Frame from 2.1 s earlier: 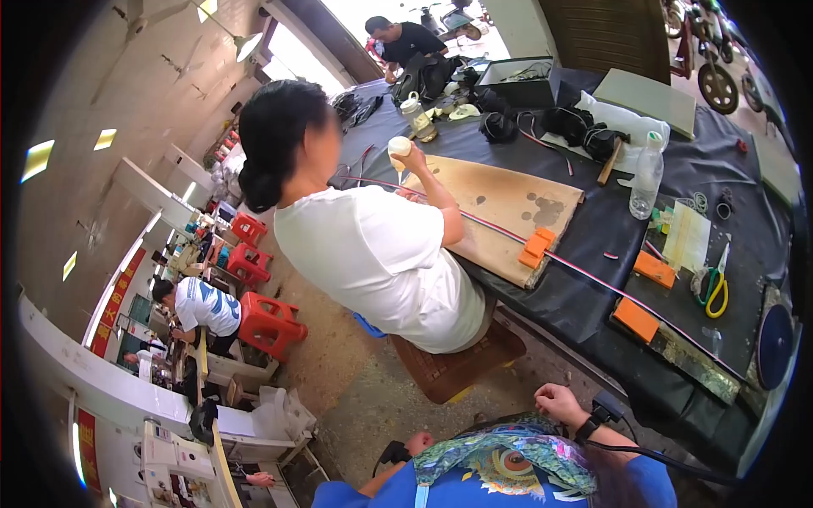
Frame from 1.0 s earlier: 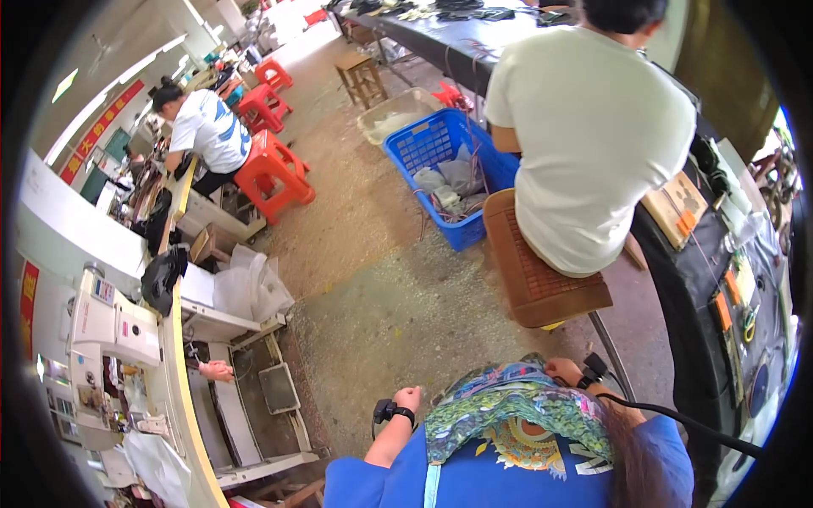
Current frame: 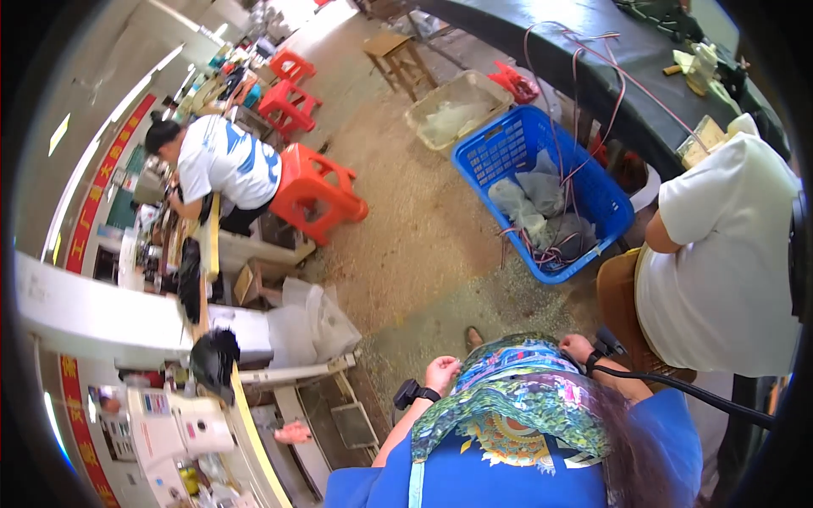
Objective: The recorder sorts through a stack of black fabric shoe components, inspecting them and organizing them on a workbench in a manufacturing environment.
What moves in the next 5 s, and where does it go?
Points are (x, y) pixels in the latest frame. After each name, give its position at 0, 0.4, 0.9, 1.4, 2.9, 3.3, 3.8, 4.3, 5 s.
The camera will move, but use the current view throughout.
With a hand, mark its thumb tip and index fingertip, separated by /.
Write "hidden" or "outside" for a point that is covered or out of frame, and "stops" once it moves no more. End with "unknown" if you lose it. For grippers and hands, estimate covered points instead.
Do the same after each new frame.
left hand: (457, 361)/(455, 359) (421, 260)/(421, 259) (394, 176)/(392, 173) (377, 113)/(374, 113) (440, 137)/(439, 141) (441, 148)/(440, 151) (447, 162)/(447, 165) (449, 170)/(451, 172) (436, 155)/(438, 155)
right hand: (558, 349)/(561, 349) (586, 353)/(586, 356) (485, 254)/(488, 257) (481, 192)/(483, 196) (477, 229)/(481, 233) (488, 220)/(490, 226) (483, 223)/(486, 229) (479, 223)/(483, 229) (494, 257)/(499, 259)

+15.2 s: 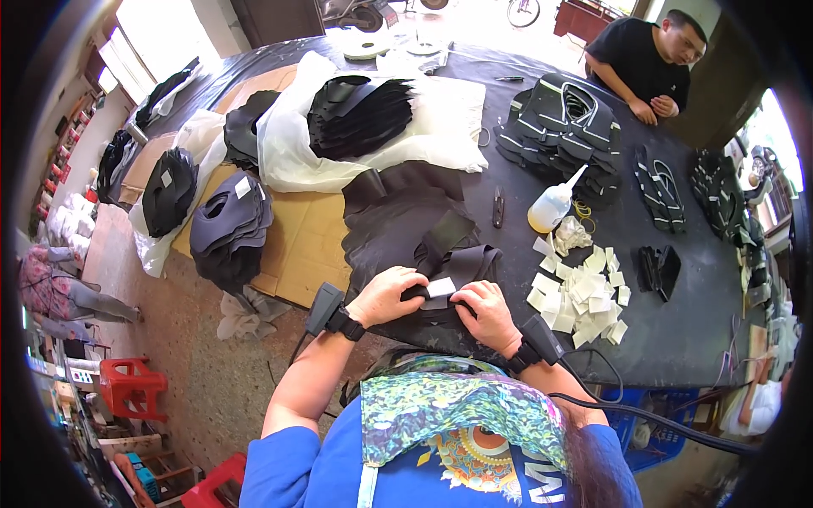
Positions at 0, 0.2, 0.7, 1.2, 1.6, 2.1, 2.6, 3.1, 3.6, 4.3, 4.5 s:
left hand: (418, 302)/(425, 281) (407, 274)/(417, 256) (413, 317)/(427, 290) (408, 299)/(420, 284) (400, 267)/(415, 254) (397, 301)/(421, 277) (396, 309)/(424, 278) (400, 314)/(426, 277) (412, 306)/(424, 257) stops
right hand: (458, 308)/(455, 300) (450, 308)/(449, 298) (447, 293)/(445, 287) (472, 314)/(469, 306) (429, 313)/(428, 298) (408, 312)/(419, 303) (414, 310)/(423, 303) (417, 310)/(426, 299) (414, 311)/(422, 304) (424, 310)/(427, 304) (430, 308)/(433, 301)

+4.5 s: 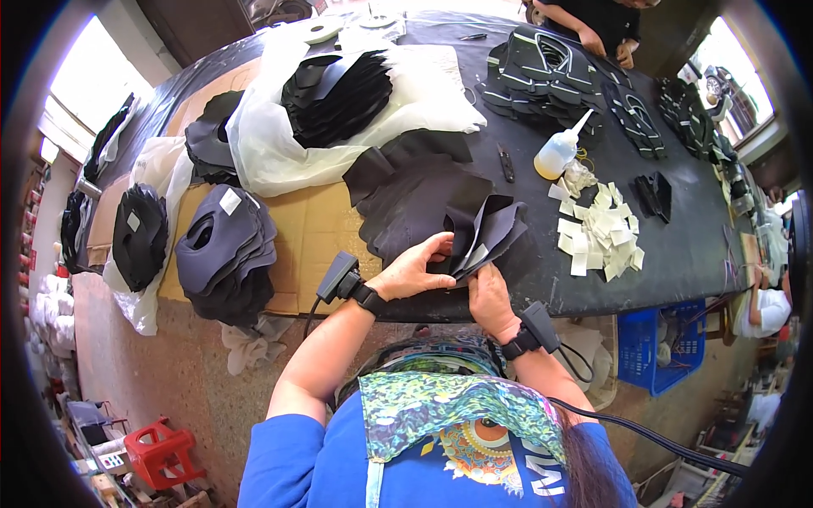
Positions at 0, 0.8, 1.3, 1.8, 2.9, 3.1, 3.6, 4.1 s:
left hand: (454, 286)/(453, 234) (465, 281)/(461, 232) (463, 281)/(455, 232) (464, 288)/(458, 234) (452, 271)/(452, 234) (440, 255)/(447, 224) (443, 270)/(457, 244) (438, 267)/(456, 242)
right hand: (469, 279)/(469, 270) (478, 272)/(476, 257) (501, 257)/(492, 256) (502, 265)/(495, 266) (482, 285)/(479, 285) (482, 287)/(480, 287) (514, 285)/(518, 278) (447, 283)/(457, 275)

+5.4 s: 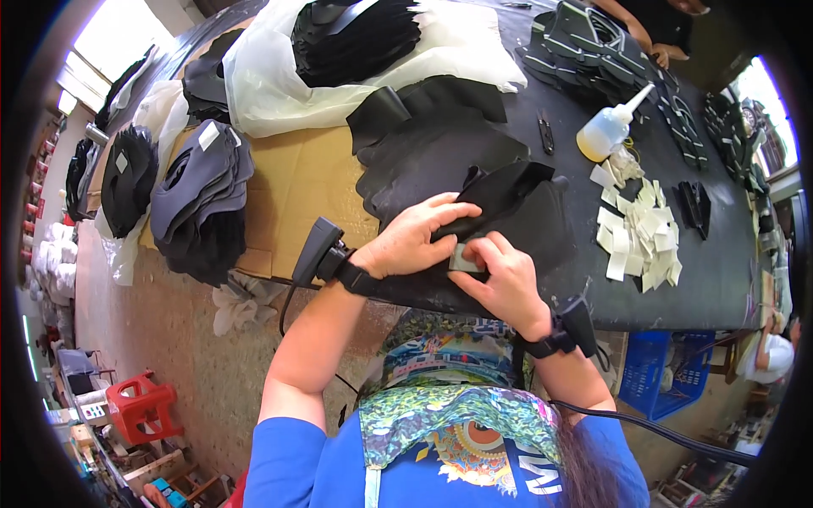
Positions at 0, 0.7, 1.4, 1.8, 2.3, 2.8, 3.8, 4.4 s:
stack of black fabric shoe pieces with white labels: (473, 188) (480, 201) (483, 187) (481, 190) (470, 181) (463, 176) (457, 181) (467, 182)
left hand: (446, 240)/(473, 212) (458, 271)/(480, 213) (460, 259)/(481, 232) (450, 231)/(476, 213) (448, 226)/(468, 208) (449, 221)/(473, 203) (455, 238)/(474, 208) (439, 203)/(462, 166)
right hand: (461, 269)/(471, 257) (595, 271)/(593, 272) (502, 265)/(497, 258) (523, 284)/(523, 270) (436, 254)/(454, 245) (446, 250)/(460, 247) (521, 227)/(518, 229) (468, 250)/(457, 251)

